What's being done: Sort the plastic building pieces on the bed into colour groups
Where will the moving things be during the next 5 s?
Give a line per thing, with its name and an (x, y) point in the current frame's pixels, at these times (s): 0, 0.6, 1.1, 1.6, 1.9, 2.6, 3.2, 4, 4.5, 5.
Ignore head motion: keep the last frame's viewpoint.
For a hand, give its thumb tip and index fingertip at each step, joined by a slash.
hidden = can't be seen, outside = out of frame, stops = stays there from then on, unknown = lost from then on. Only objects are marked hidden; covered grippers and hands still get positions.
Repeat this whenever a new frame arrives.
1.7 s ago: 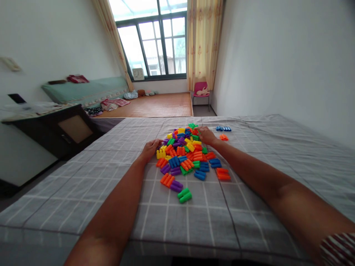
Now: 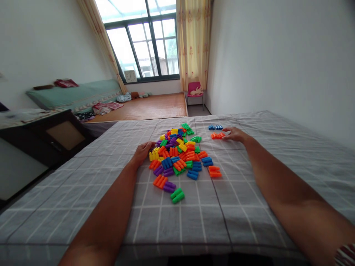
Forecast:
orange building piece: (191, 147) (191, 148) (229, 127) (229, 135) stops
orange building piece: hidden hidden hidden hidden (189, 151) (191, 145) (216, 145) (218, 146) (216, 143) (216, 143)
right hand: (222, 138)/(221, 132) (193, 151)/(189, 146) (225, 130)/(228, 127) (229, 139)/(227, 134) (220, 134)/(216, 129) (194, 146)/(192, 145) (217, 143)/(212, 141) (220, 151)/(219, 144) (213, 144)/(216, 141) (197, 145)/(191, 137)

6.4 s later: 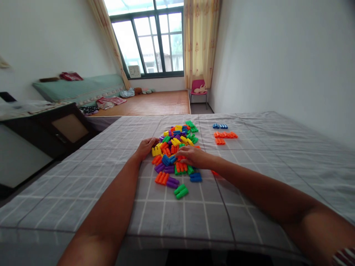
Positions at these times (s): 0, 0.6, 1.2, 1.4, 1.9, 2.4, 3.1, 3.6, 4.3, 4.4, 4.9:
orange building piece: (181, 158) (227, 128) (225, 133) stops
orange building piece: (216, 174) (216, 174) (216, 174) (216, 174) (218, 171) (220, 171) (202, 153) (210, 151) (224, 121) (231, 120) (218, 132)
right hand: (181, 163)/(176, 159) (228, 131)/(230, 128) (226, 135)/(224, 131) (225, 135)/(223, 129) (214, 179)/(208, 168) (215, 180)/(212, 169) (209, 148)/(205, 147) (211, 150)/(204, 148) (224, 126)/(221, 119) (230, 124)/(227, 119) (219, 135)/(216, 130)

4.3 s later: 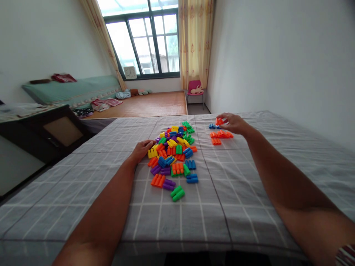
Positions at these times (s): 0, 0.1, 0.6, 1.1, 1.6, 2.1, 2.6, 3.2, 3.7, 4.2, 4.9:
orange building piece: (220, 121) (226, 120) (214, 133) stops
orange building piece: (177, 168) (177, 168) (177, 168) (177, 168) (177, 168) (177, 168) (177, 168) (200, 128) (230, 136) (226, 143) (224, 143)
right hand: (220, 126)/(216, 120) (226, 125)/(223, 119) (215, 136)/(212, 131) (213, 137)/(212, 130) (214, 135)/(213, 131) (188, 151)/(185, 149) (182, 159)/(179, 159) (199, 131)/(198, 130) (230, 136)/(230, 134) (225, 145)/(230, 141) (186, 153)/(183, 147)

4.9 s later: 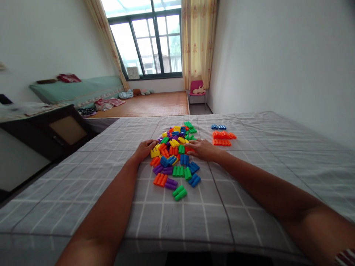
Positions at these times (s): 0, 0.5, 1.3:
right hand: (189, 153)/(185, 147) (190, 149)/(183, 144) (192, 146)/(194, 145)

